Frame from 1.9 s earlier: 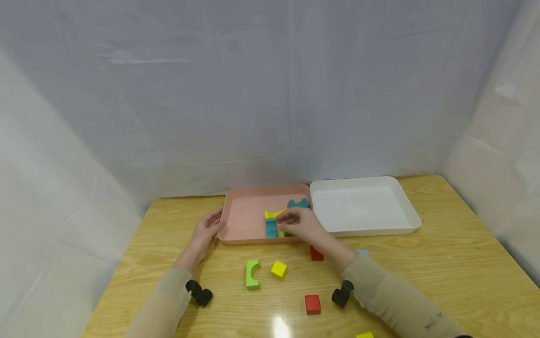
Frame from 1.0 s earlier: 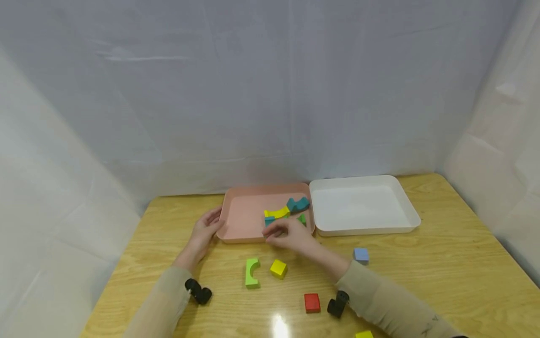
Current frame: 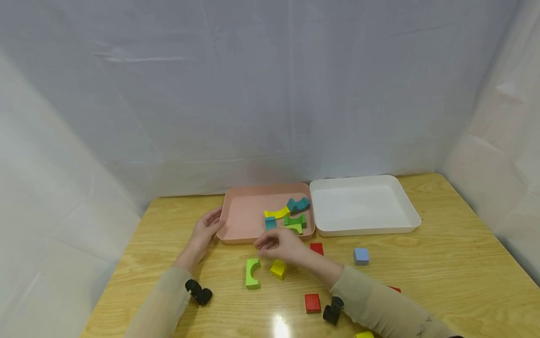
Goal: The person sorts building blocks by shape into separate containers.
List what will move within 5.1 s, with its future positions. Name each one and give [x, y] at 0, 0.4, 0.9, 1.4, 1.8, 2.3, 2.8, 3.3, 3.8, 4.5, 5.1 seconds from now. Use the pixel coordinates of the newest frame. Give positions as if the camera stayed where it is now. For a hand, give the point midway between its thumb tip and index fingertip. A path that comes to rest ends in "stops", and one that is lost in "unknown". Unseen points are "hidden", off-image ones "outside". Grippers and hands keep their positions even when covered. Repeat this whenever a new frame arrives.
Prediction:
lime green arch block: [251, 273] [251, 273] [251, 273] [251, 273] [251, 273] [251, 273] [251, 274] [254, 273] [251, 267] [252, 254] [255, 239]
right hand: [251, 247] [250, 251] [249, 256] [249, 259] [249, 260] [249, 260] [249, 260] [250, 258] [248, 253] [249, 239] [253, 226]

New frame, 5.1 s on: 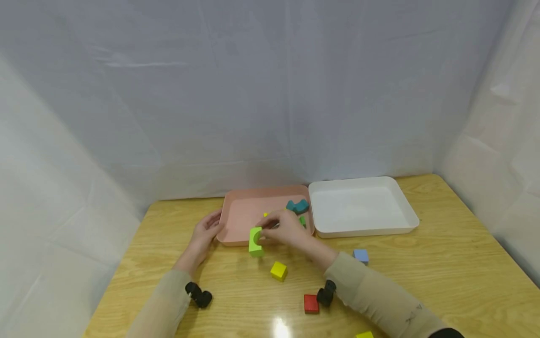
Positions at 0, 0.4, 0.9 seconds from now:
lime green arch block: [255, 241] [257, 233] [257, 224]
right hand: [253, 228] [255, 220] [256, 212]

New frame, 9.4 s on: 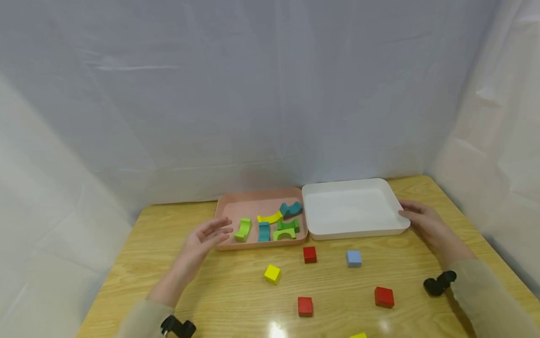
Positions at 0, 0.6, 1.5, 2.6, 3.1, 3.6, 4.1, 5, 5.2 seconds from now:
yellow cube block: [273, 274] [273, 274] [273, 274] [273, 274] [273, 274] [273, 274] [272, 272] [278, 258] [281, 254]
left hand: [223, 225] [238, 240] [253, 255] [262, 266] [265, 267] [265, 268] [264, 265] [270, 250] [272, 247]

